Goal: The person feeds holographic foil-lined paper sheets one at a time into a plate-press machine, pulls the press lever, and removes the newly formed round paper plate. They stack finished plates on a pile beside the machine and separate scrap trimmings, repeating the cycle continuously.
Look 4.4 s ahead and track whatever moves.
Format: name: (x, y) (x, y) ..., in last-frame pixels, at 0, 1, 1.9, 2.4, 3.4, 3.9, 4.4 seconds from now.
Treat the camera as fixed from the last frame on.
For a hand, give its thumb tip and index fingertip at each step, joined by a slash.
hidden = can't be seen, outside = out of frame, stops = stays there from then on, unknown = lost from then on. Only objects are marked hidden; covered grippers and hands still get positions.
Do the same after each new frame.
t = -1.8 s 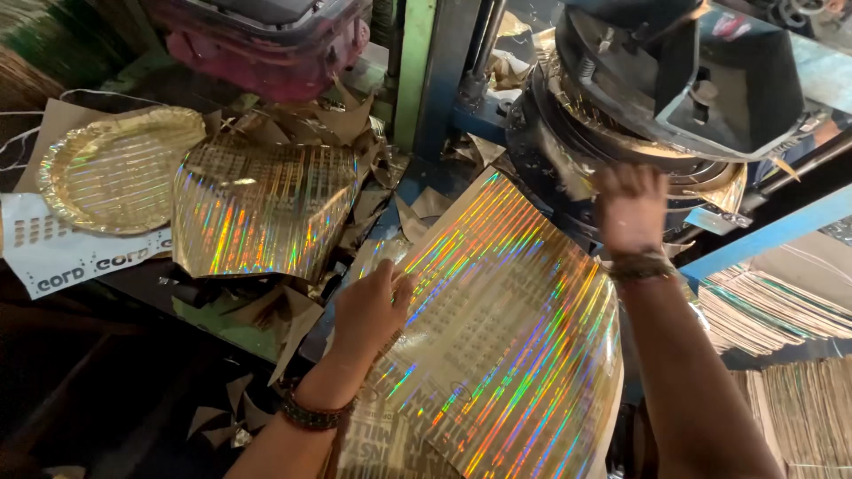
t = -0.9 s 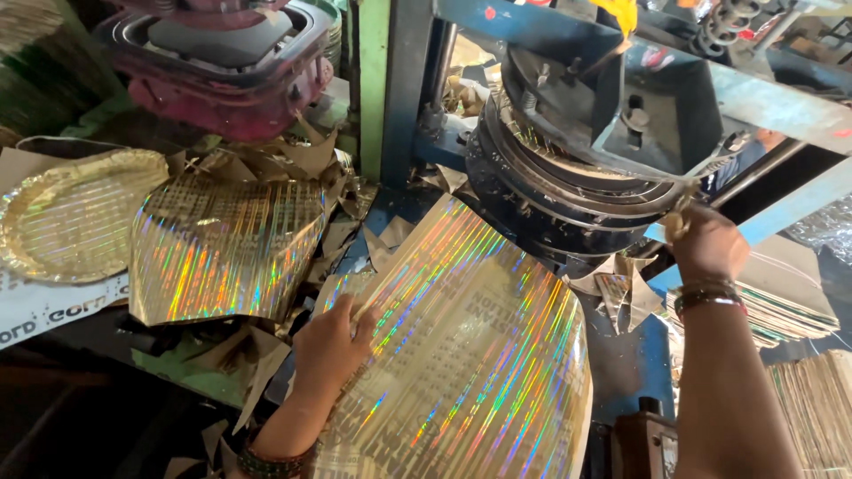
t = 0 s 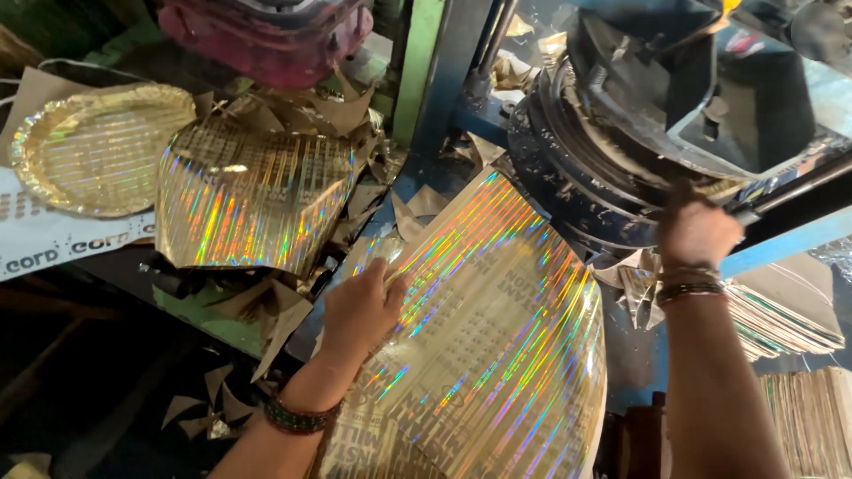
holographic gold foil sheet: (479, 333) hidden (373, 359) (490, 326) (638, 179) (682, 166) hidden
round gold paper plate: hidden (467, 347) (467, 347) (467, 347) (467, 347) (467, 347) (460, 374)
brown paper corner scrap: hidden (499, 260) (499, 260) (499, 260) (499, 260) (499, 260) (479, 319)
right hand: (676, 192)/(678, 202) outside/(627, 429) (532, 191)/(530, 179) (636, 351)/(630, 321) outside unknown

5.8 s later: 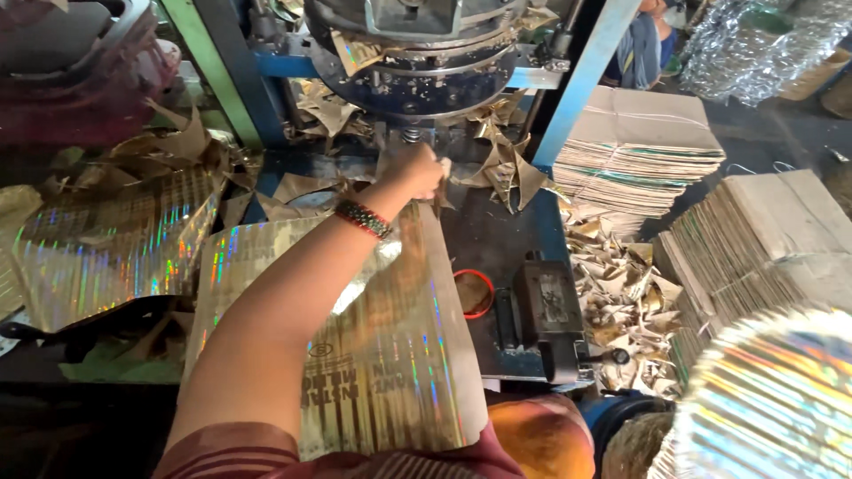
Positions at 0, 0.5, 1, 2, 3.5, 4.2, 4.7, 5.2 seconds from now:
holographic gold foil sheet: (366, 333) (366, 333) (366, 333) (330, 350) (336, 367) (313, 378) (319, 368) (319, 367)
brown paper corner scrap: (437, 176) (517, 158) (546, 163) hidden hidden hidden hidden hidden
left hand: (449, 155)/(434, 176) (515, 234)/(537, 185) (356, 225)/(339, 180) (296, 223)/(318, 217) (306, 256)/(308, 223) (314, 242)/(320, 239) (313, 259)/(314, 230) (305, 231)/(322, 240)

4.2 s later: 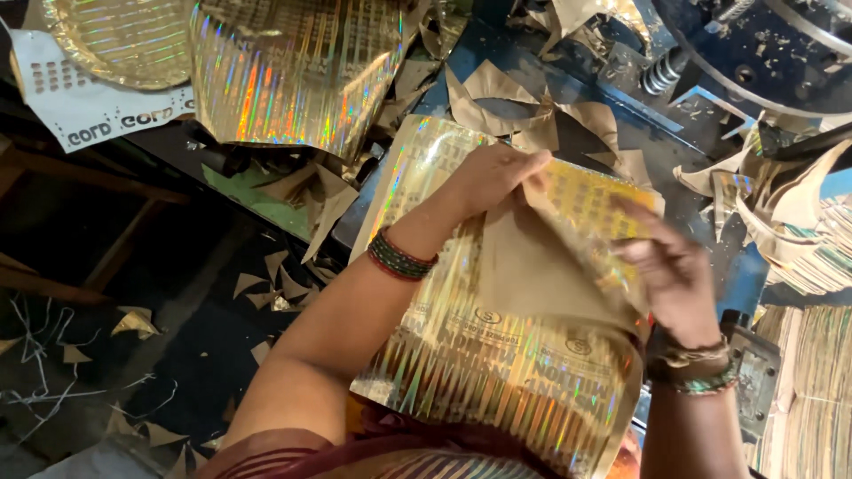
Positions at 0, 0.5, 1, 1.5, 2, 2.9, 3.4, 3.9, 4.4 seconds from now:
holographic gold foil sheet: (493, 313) (501, 305) (492, 298) (492, 301) (493, 300) (481, 296) (518, 286) outside (754, 105)
left hand: (540, 159)/(543, 156) (528, 176)/(553, 146) (550, 145)/(547, 159) (552, 164)/(541, 178) (535, 164)/(553, 132) (541, 162)/(535, 121) (520, 120)/(521, 84) (606, 101)/(537, 47) (565, 58)/(559, 52)
right hand: (633, 238)/(635, 194) (632, 228)/(655, 191) (636, 244)/(647, 219) (638, 238)/(662, 203) (625, 263)/(656, 219) (660, 299)/(694, 240) (618, 319)/(627, 306) outside (798, 330)/(790, 320)

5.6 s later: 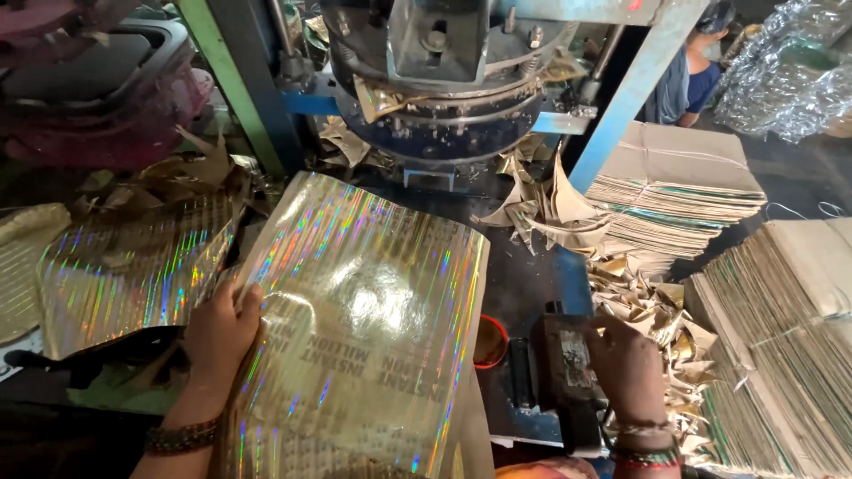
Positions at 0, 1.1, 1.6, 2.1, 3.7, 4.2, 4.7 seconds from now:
holographic gold foil sheet: (359, 333) (360, 325) (350, 322) (348, 328) (345, 326) (347, 327) (345, 320)
foil paper trimming: (379, 100) (379, 100) (436, 163) (525, 126) hidden hidden hidden
left hand: (257, 289)/(238, 287) (255, 296)/(247, 298) (254, 302)/(248, 305) (252, 305)/(243, 313) (254, 304)/(245, 311) stops
right hand: (591, 332)/(592, 336) (429, 208)/(426, 201) (491, 166)/(474, 160) (539, 144)/(535, 106) unknown

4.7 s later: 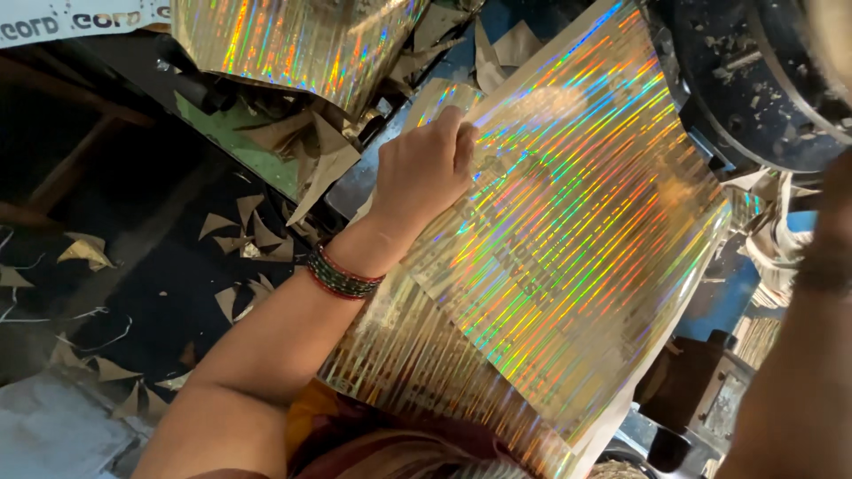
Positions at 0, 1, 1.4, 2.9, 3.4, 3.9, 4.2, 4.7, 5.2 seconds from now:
holographic gold foil sheet: (572, 233) (622, 227) (633, 288) hidden hidden hidden hidden hidden hidden
round gold paper plate: hidden hidden hidden (528, 260) (679, 342) outside outside outside outside
left hand: (471, 133)/(457, 133) (402, 131)/(394, 142) (474, 225)/(468, 211) (777, 27)/(778, 26) (846, 245)/outside (747, 249)/(756, 219) (798, 292)/(822, 278) (840, 333)/outside (785, 355)/(830, 342)
right hand: (820, 207)/(811, 227) (794, 397)/(747, 345) (704, 385)/(705, 354) unknown

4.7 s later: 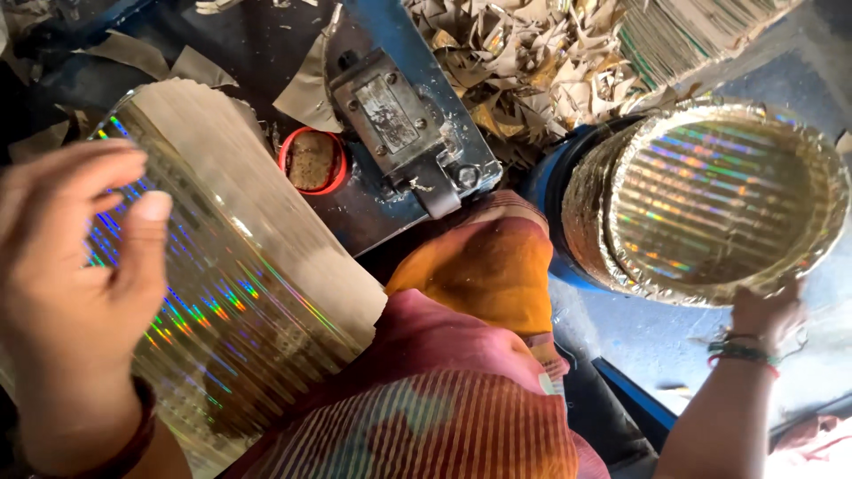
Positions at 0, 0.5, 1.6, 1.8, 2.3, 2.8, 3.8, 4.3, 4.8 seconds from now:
round gold paper plate: (726, 200) (730, 204) (719, 198) (756, 173) (716, 202) (788, 183) (720, 193) hidden hidden
left hand: (140, 191)/(119, 171) (195, 225)/(170, 188) (239, 217)/(223, 179) (236, 212)/(221, 174) (249, 228)/(236, 191) (248, 238)/(238, 202) (133, 279)/(96, 245) (86, 219)/outside (8, 241)/(20, 200)
right hand: (745, 286)/(787, 275) (816, 263)/(809, 262) (804, 258)/(814, 260) (793, 287)/(811, 254) (739, 272)/(747, 285) (826, 272)/(831, 268) (731, 173)/(769, 149) (298, 137)/(273, 125) (208, 144)/(173, 92)

